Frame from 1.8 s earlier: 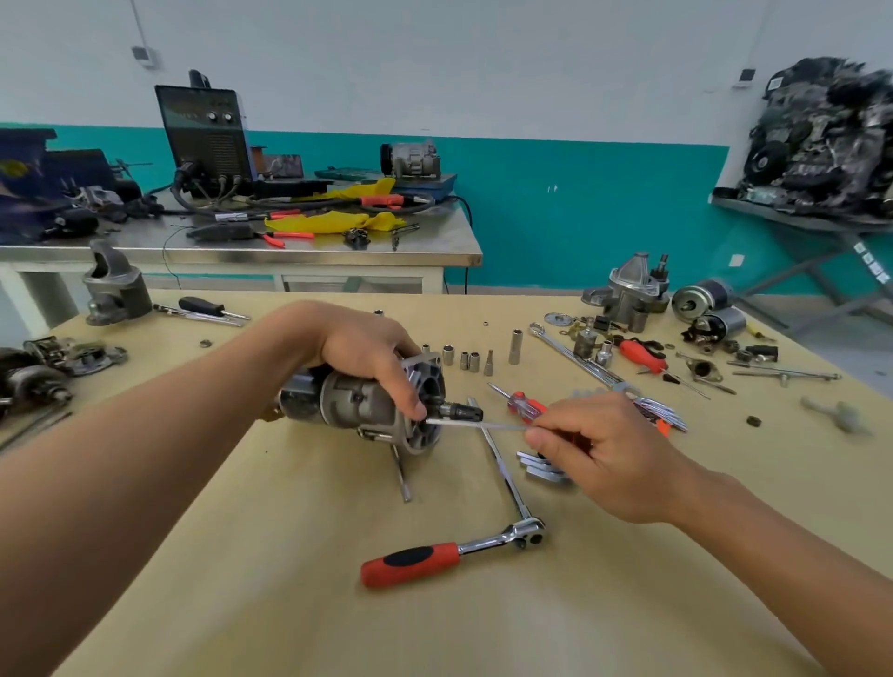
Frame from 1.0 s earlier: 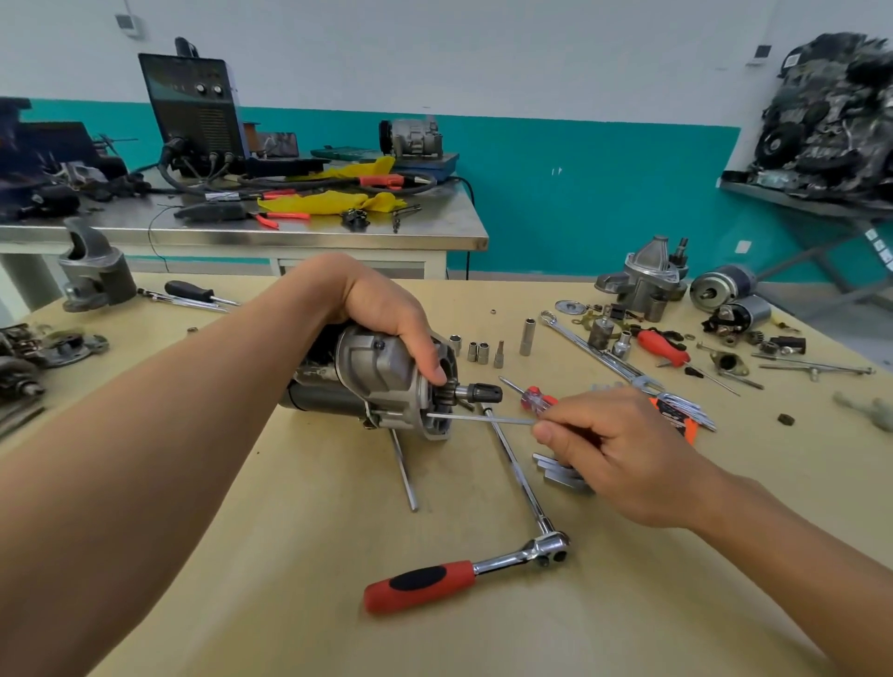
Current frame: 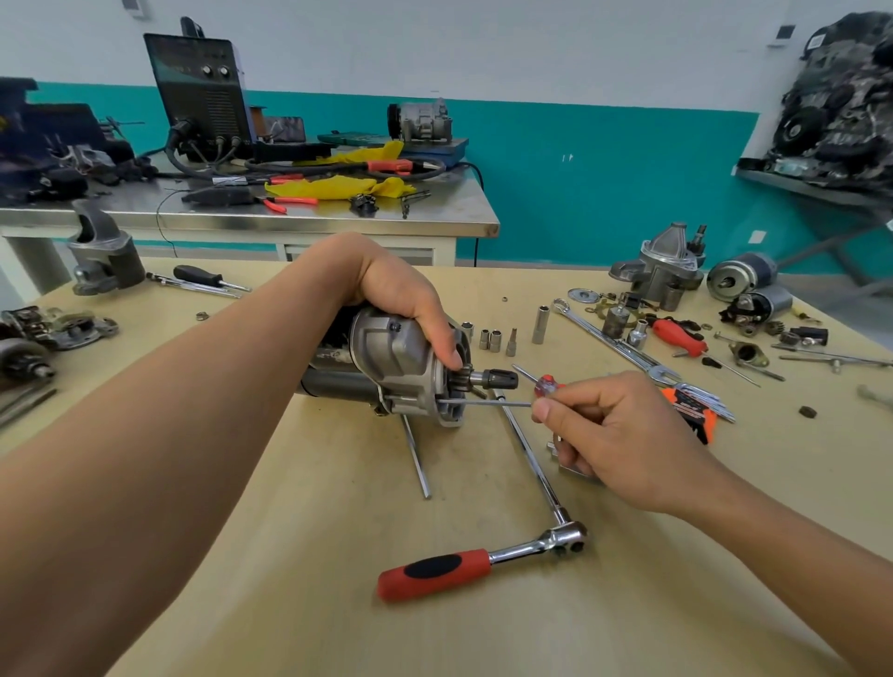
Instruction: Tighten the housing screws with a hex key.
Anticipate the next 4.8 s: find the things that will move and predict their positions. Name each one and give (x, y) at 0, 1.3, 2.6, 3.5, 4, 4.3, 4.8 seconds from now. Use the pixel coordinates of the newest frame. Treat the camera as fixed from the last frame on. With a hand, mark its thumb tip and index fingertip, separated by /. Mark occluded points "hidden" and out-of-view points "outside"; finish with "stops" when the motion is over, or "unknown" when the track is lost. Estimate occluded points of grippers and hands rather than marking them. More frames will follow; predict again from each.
silver hex key: (493, 403) (492, 394) (503, 398) (504, 404) (503, 394) (502, 400) (501, 383)
right hand: (534, 400)/(527, 430) (527, 395)/(526, 380) (528, 353)/(570, 424) (542, 414)/(539, 402) (538, 384)/(553, 432) (530, 414)/(521, 409) (544, 389)/(546, 361)

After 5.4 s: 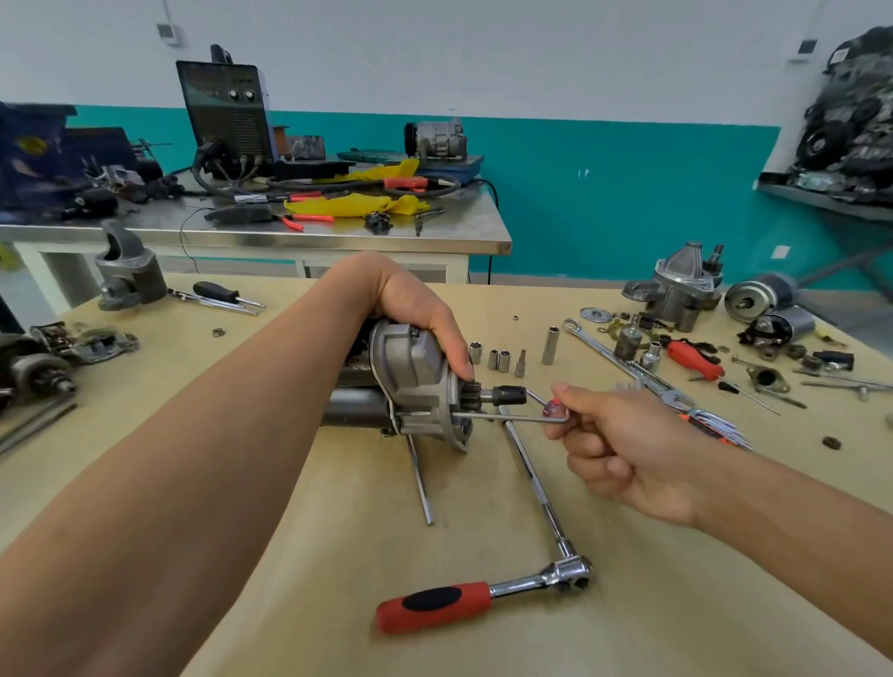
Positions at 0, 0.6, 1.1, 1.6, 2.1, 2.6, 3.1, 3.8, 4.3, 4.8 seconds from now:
starter motor: (402, 387) (391, 375) (365, 359) (334, 364) (365, 355) (397, 351) (407, 357) (412, 352) (409, 355) (422, 349)
silver hex key: (512, 417) (512, 392) (404, 246) (342, 249) (374, 220) (416, 215) (458, 205) (464, 207) (460, 224) (497, 209)
left hand: (465, 375)/(443, 404) (464, 357)/(441, 384) (370, 283)/(414, 303) (339, 283)/(385, 222) (423, 279)/(416, 246) (449, 267)/(452, 248) (470, 269)/(481, 243) (468, 282)/(514, 236) (476, 275)/(496, 255) (506, 268)/(519, 241)
right hand: (550, 383)/(545, 431) (549, 383)/(547, 365) (407, 180)/(403, 189) (306, 179)/(302, 189) (353, 151)/(366, 179) (414, 155)/(484, 177) (444, 128)/(438, 171) (494, 145)/(445, 153) (438, 144)/(454, 167) (486, 144)/(478, 156)

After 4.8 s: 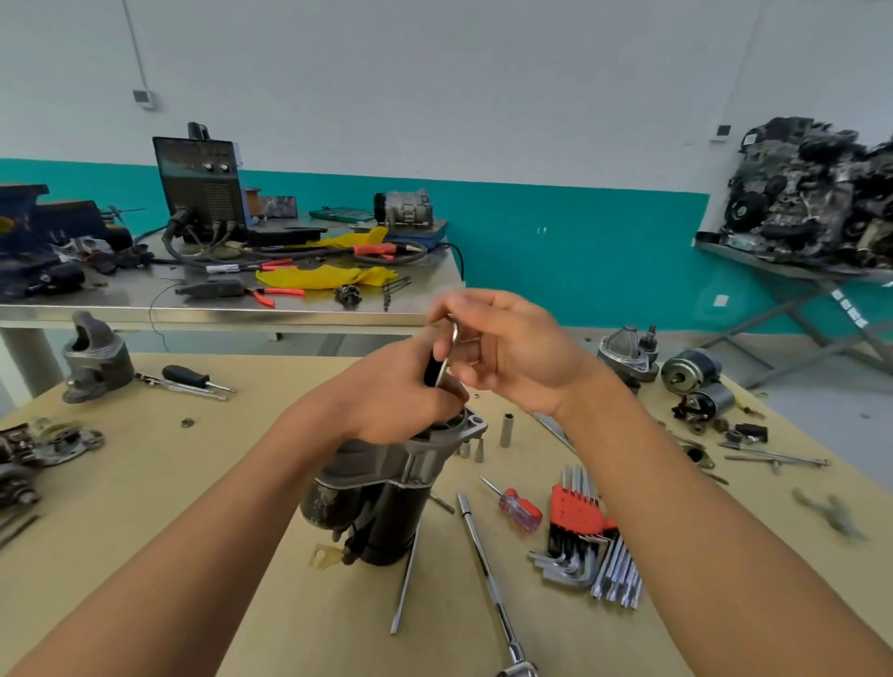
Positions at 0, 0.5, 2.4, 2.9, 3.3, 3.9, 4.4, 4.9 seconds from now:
silver hex key: (445, 363) (435, 369) (425, 368) (438, 378) (441, 365) (447, 366) (446, 361) (429, 366)
left hand: (456, 404)/(467, 375) (446, 414)/(474, 368) (425, 419)/(456, 379) (444, 418)/(464, 379) (449, 408)/(461, 371) (451, 409)/(470, 375) (453, 405)/(458, 373) (457, 418)/(460, 376)
right hand: (435, 310)/(428, 321) (431, 342)/(422, 340) (379, 330)/(449, 357) (424, 336)/(468, 336) (452, 327)/(475, 355) (405, 320)/(466, 333) (443, 344)/(466, 338) (418, 334)/(449, 344)

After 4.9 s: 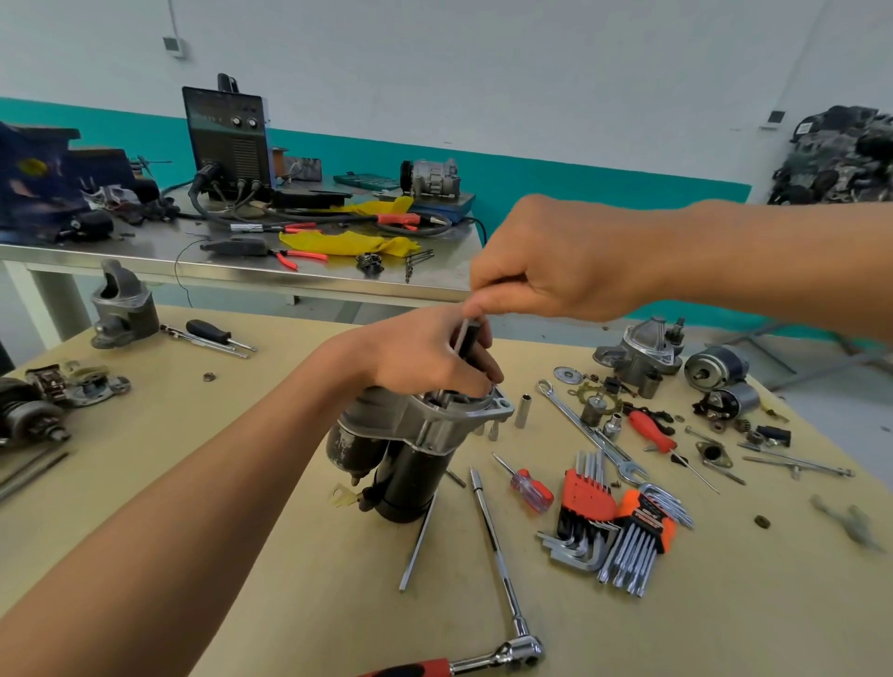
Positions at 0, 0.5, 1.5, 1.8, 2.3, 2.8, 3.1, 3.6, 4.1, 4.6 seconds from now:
starter motor: (406, 438) (402, 438) (407, 441) (410, 439) (412, 436) (412, 436) (413, 437) (414, 446) (422, 450) (406, 426)
silver hex key: (460, 339) (464, 350) (465, 360) (471, 355) (471, 345) (471, 357) (474, 351) (485, 360) (510, 361) (472, 352)
left hand: (481, 394)/(486, 352) (500, 408)/(517, 334) (478, 409)/(497, 389) (471, 406)/(488, 387) (459, 384)/(474, 378) (465, 381)/(477, 364) (462, 380)/(479, 362) (487, 384)/(494, 371) (512, 402)/(500, 370) (421, 444)/(398, 382)
right hand: (453, 305)/(481, 318) (466, 325)/(478, 337) (469, 319)/(507, 341) (476, 306)/(496, 332) (488, 322)/(462, 318) (446, 284)/(491, 326) (445, 258)/(480, 319) (485, 282)/(508, 343) (515, 281)/(520, 344) (467, 277)/(472, 327)

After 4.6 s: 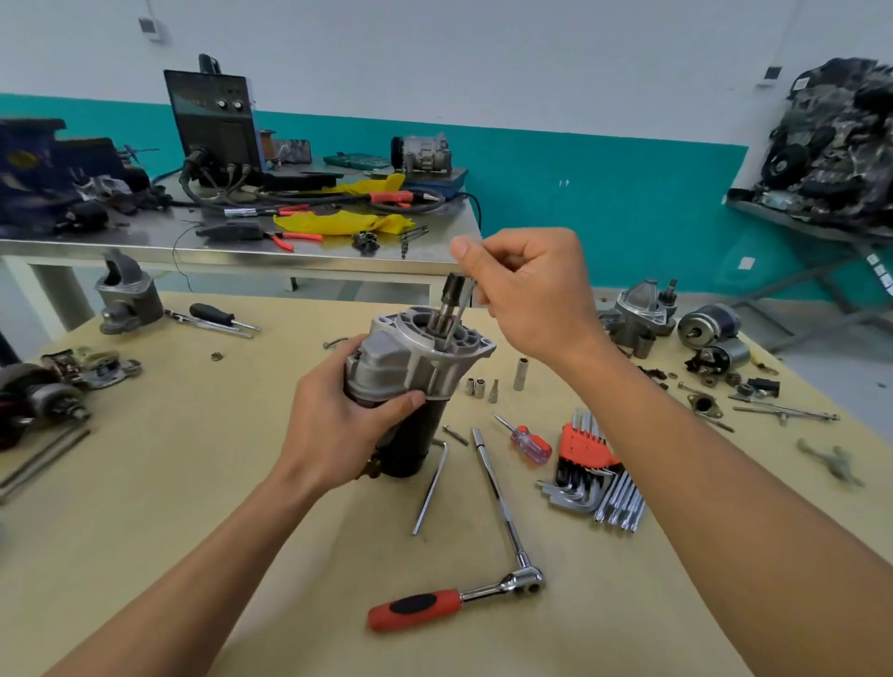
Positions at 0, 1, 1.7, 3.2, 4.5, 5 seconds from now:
starter motor: (409, 384) (334, 445) (335, 460) (346, 464) stops
silver hex key: (466, 304) (505, 474) stops
red-handled ratchet wrench with extension: (483, 592) (483, 592) (567, 493) (587, 433) (564, 377) (590, 441)
left hand: (423, 400)/(400, 342) (350, 442)/(364, 394) (356, 466)/(377, 408) (422, 375)/(428, 373) (417, 381)/(411, 388) (415, 371)/(409, 393)
right hand: (459, 237)/(466, 283) (511, 458)/(540, 471) (543, 423)/(539, 429) (530, 354)/(526, 366) (503, 369)/(521, 376) (608, 445)/(560, 373)

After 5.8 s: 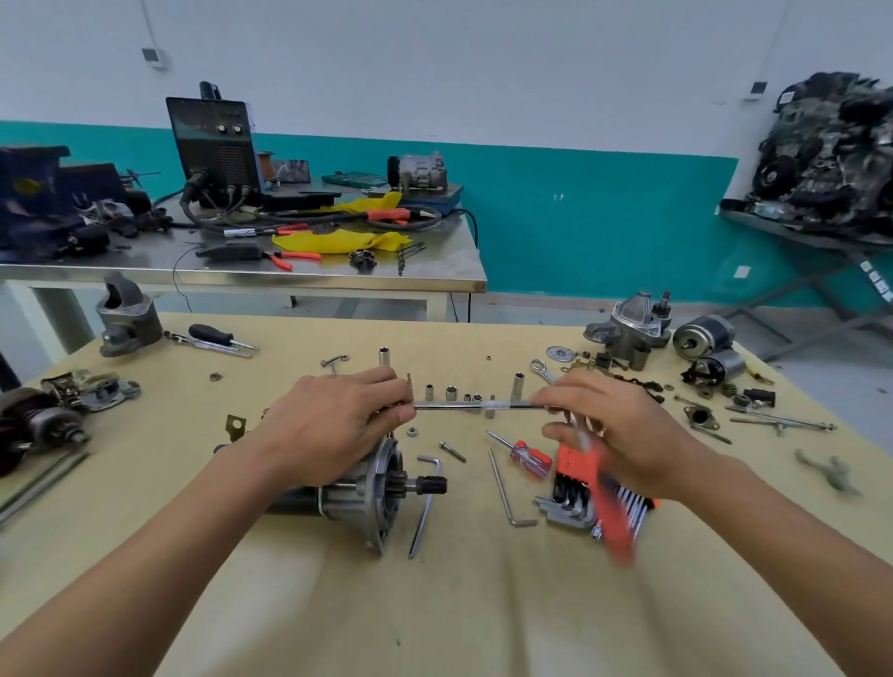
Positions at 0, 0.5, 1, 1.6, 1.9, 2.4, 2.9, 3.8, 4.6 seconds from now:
red-handled ratchet wrench with extension: (586, 447) (578, 469) (573, 462) (569, 377) (576, 461) (577, 395) (569, 388) (570, 443) (592, 393)
left hand: (413, 404)/(405, 412) (415, 405)/(405, 414) (412, 404)/(394, 415) (416, 411)/(406, 408) (411, 397)/(398, 411) (410, 418)/(395, 409) (405, 413)/(390, 380) (398, 411)/(366, 383) (406, 413)/(401, 368)
right hand: (542, 422)/(527, 408) (522, 439)/(523, 420) (517, 422)/(521, 413) (513, 374)/(527, 430) (508, 410)/(516, 413) (506, 389)/(527, 417) (504, 383)/(524, 432) (508, 388)/(507, 398) (530, 366)/(542, 409)

